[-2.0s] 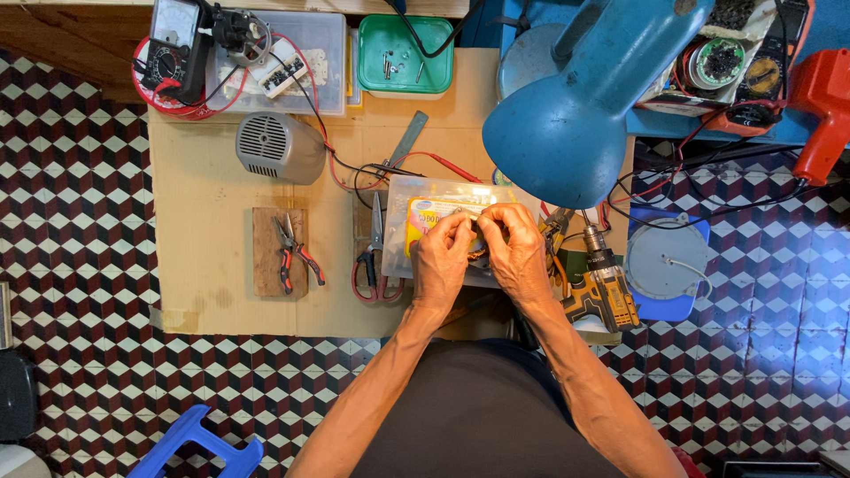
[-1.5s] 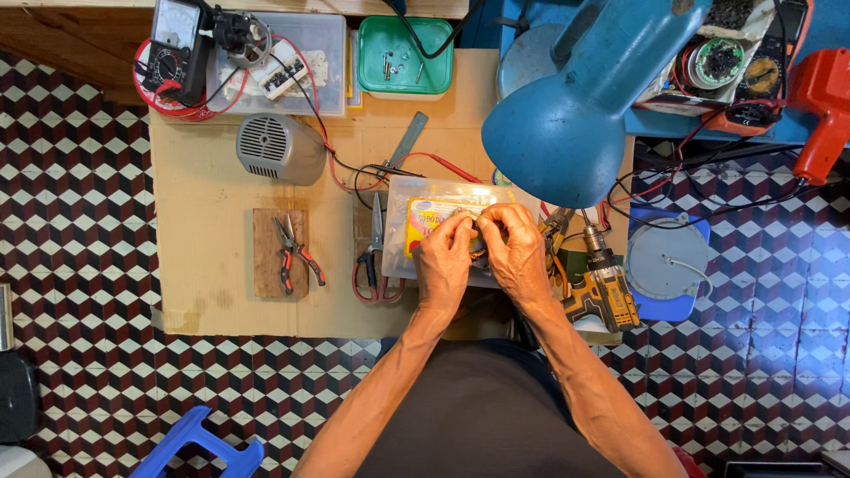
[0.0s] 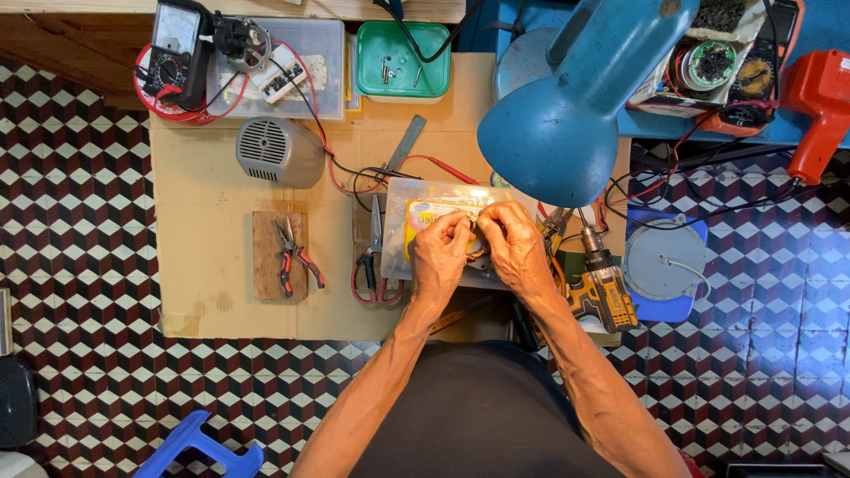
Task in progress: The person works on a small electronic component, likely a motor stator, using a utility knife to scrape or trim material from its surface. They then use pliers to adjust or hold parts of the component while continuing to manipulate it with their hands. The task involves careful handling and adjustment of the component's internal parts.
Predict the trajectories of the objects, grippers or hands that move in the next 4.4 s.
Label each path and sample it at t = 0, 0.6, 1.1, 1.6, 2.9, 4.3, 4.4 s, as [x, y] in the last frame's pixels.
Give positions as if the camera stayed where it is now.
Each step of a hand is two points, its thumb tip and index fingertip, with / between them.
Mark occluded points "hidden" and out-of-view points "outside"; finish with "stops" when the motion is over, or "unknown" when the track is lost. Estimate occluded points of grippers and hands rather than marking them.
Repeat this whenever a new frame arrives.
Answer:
right hand: [484, 218]/[485, 218] [480, 220]/[484, 213] [476, 217]/[477, 209] [481, 210]/[479, 209] [479, 205]/[478, 202] [474, 214]/[472, 207] [474, 214]/[472, 207]

